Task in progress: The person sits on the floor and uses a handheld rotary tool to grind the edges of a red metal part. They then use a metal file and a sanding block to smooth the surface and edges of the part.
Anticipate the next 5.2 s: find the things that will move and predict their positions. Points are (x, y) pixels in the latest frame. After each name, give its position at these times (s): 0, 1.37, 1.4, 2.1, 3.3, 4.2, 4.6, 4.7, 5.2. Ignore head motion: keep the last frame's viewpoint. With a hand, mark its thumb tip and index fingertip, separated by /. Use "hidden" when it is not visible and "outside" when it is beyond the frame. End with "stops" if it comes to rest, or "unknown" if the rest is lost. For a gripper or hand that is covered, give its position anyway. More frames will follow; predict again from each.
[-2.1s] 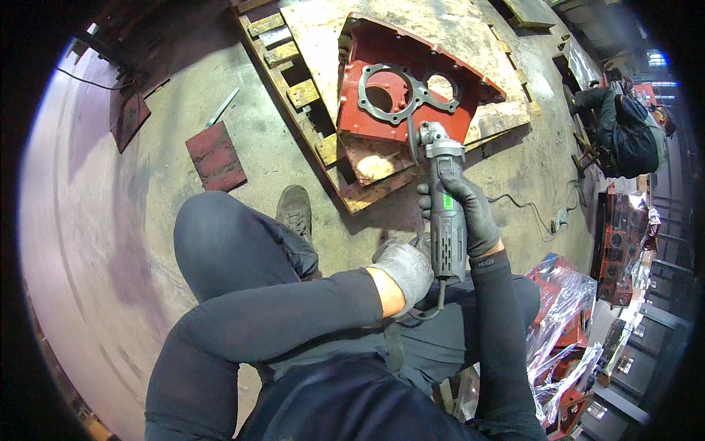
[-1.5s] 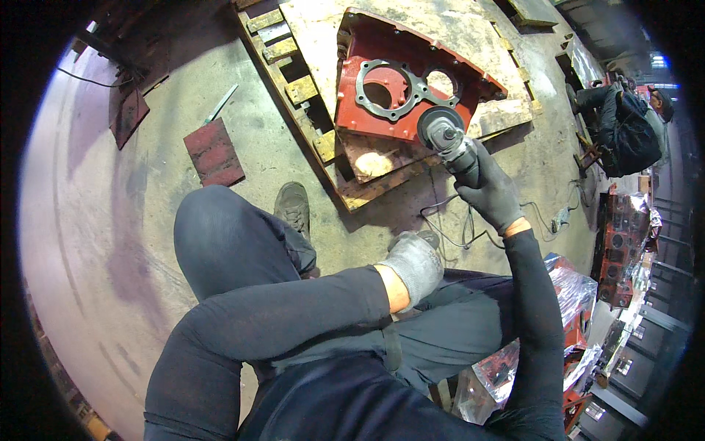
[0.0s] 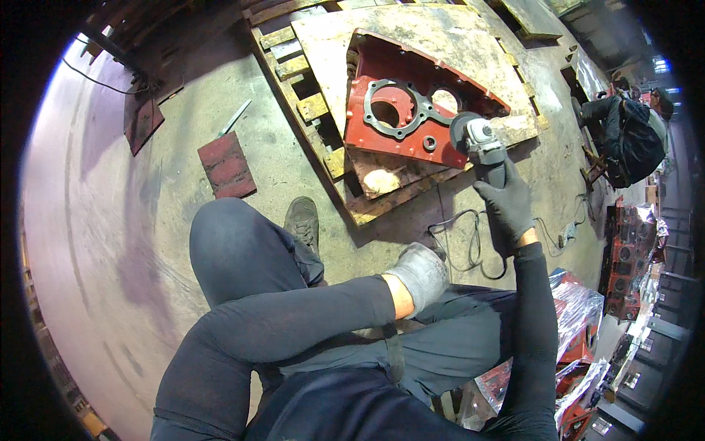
gray angle grinder: (490, 171) (456, 143) (456, 143) (433, 161) (392, 132) (421, 116) (445, 124) (453, 127) (473, 146)
right hand: (478, 183)/(490, 154) (450, 171)/(474, 136) (450, 171)/(473, 135) (434, 192)/(453, 146) (394, 160)/(409, 126) (398, 113)/(415, 108) (426, 112)/(433, 109) (433, 113)/(438, 110) (459, 131)/(464, 130)

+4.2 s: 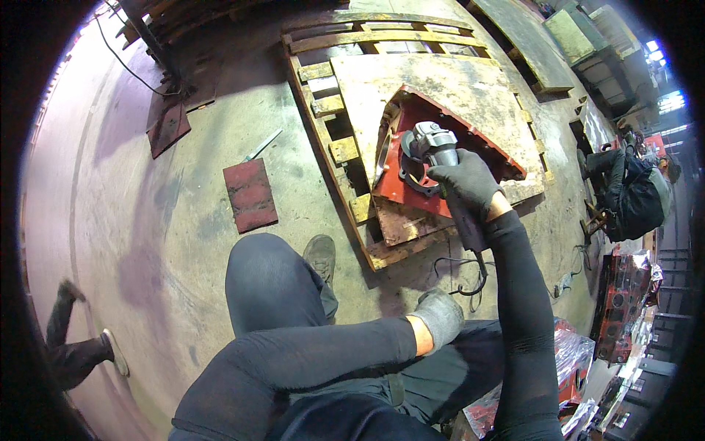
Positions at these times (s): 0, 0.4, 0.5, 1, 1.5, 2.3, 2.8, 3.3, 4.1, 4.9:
gray angle grinder: (449, 176) (470, 186) (476, 189) (491, 208) (478, 195) (488, 214) (488, 191) (495, 196) (502, 247) (498, 243)
left hand: (443, 326)/(440, 322) (442, 325)/(444, 320) (443, 325)/(443, 322) (440, 327)/(440, 325) (444, 329)/(443, 326) (445, 329)/(443, 326) (442, 323)/(451, 306) (443, 321)/(445, 315) stops
right hand: (431, 172)/(444, 167) (456, 175)/(460, 171) (461, 176)/(464, 172) (481, 195)/(484, 192) (470, 181)/(467, 178) (478, 213)/(481, 200) (477, 189)/(477, 180) (482, 188)/(488, 185) (494, 237)/(500, 229) (487, 234)/(499, 224)

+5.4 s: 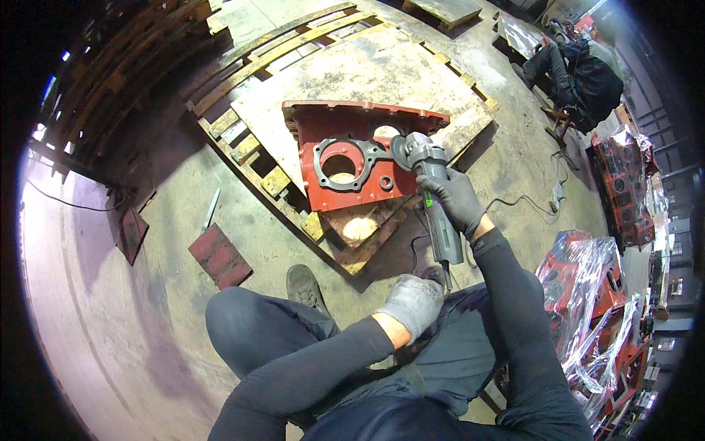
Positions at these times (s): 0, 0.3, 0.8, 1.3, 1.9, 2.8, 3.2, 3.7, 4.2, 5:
gray angle grinder: (434, 193) (438, 184) (427, 176) (423, 179) (526, 207) (541, 220) (488, 240) (481, 239) (471, 247) (461, 253)
metal file with green handle: (211, 208) (211, 208) (211, 208) (211, 208) (211, 208) (211, 208) (211, 208) (211, 208) (211, 208) (181, 211)
left hand: (429, 298)/(428, 293) (428, 297)/(427, 292) (429, 297)/(424, 295) (422, 296)/(418, 293) (412, 268)/(412, 254) (530, 243)/(518, 238) (472, 272)/(456, 256) (461, 263)/(455, 249) (440, 261)/(437, 257) (200, 225)/(196, 221)
right hand: (422, 182)/(425, 178) (424, 168)/(426, 166) (414, 164)/(419, 158) (403, 164)/(406, 161) (527, 170)/(511, 166) (535, 196)/(525, 202) (543, 209)/(537, 227) (541, 212)/(534, 219) (528, 208)/(522, 208) (489, 187)/(490, 192)

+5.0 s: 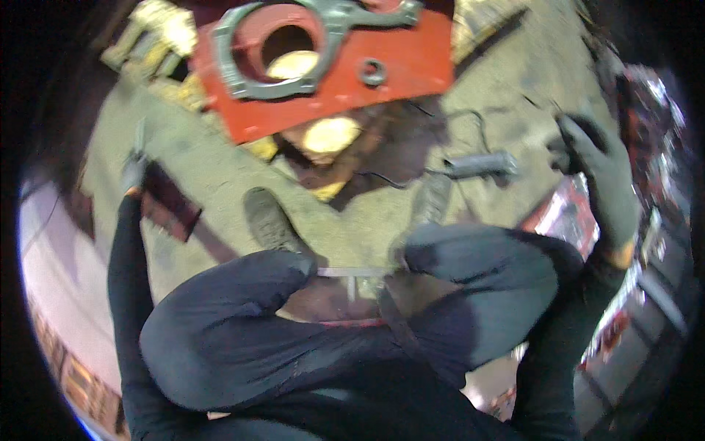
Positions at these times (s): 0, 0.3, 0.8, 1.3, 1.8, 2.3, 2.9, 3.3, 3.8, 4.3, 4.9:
metal file with green handle: (140, 141) (170, 123) (94, 137) (471, 90) (494, 41) (475, 31) (393, 33) (305, 44) (300, 30) (339, 63) (419, 8)
left hand: (165, 146)/(161, 142) (173, 133)/(167, 132) (90, 134)/(92, 118) (396, 136)/(377, 96) (358, 89)/(329, 72) (343, 79)/(330, 74) (391, 28)/(364, 35) (308, 13)/(301, 3) (307, 8)/(301, 10) (331, 11)/(332, 20) (360, 47)/(335, 54)
right hand: (570, 130)/(562, 129) (562, 113)/(559, 118) (421, 162)/(426, 107) (503, 161)/(448, 122) (516, 68)/(507, 48) (492, 52)/(476, 41) (419, 87)/(431, 80) (390, 33)/(377, 8) (353, 35)/(341, 5) (349, 86)/(347, 42) (490, 39)/(435, 4)

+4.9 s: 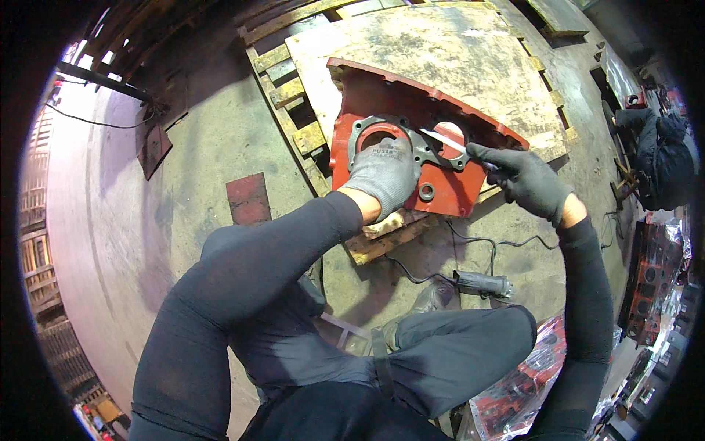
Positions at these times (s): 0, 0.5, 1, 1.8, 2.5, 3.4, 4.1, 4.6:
metal file with green handle: (463, 150) (458, 147) (424, 151) (388, 183) (407, 141) (353, 140) (344, 131) (399, 150)
left hand: (419, 165)/(402, 162) (405, 183)/(391, 181) (405, 180)/(392, 178) (408, 153)/(405, 148) (403, 159)/(402, 140) (400, 131)/(405, 121) (397, 131)/(403, 114) (418, 107)/(422, 109)
right hand: (498, 181)/(473, 151) (493, 169)/(470, 150) (438, 179)/(433, 153) (453, 168)/(450, 152) (500, 124)/(499, 115) (500, 123)/(499, 114) (496, 122)/(494, 114) (476, 154)/(476, 139)

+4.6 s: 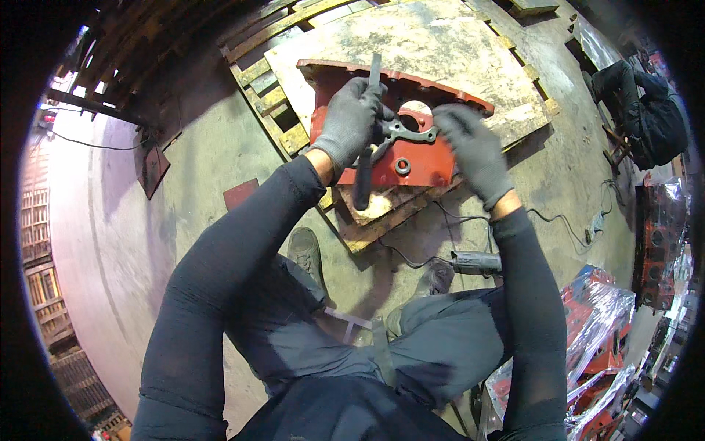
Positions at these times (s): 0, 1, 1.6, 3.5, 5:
metal file with green handle: (368, 130) (459, 171) (438, 165) (418, 122) (409, 121)
red cast metal housing: (389, 122) (389, 122) (389, 122) (387, 123) (374, 127)
left hand: (378, 89)/(384, 91) (406, 130)/(414, 133) (388, 122)/(399, 113) (370, 80)/(375, 75) (373, 75)/(377, 68)
right hand: (437, 120)/(438, 109) (473, 208)/(466, 196) (447, 169)/(429, 177) (421, 128)/(418, 139) (425, 128)/(425, 124)

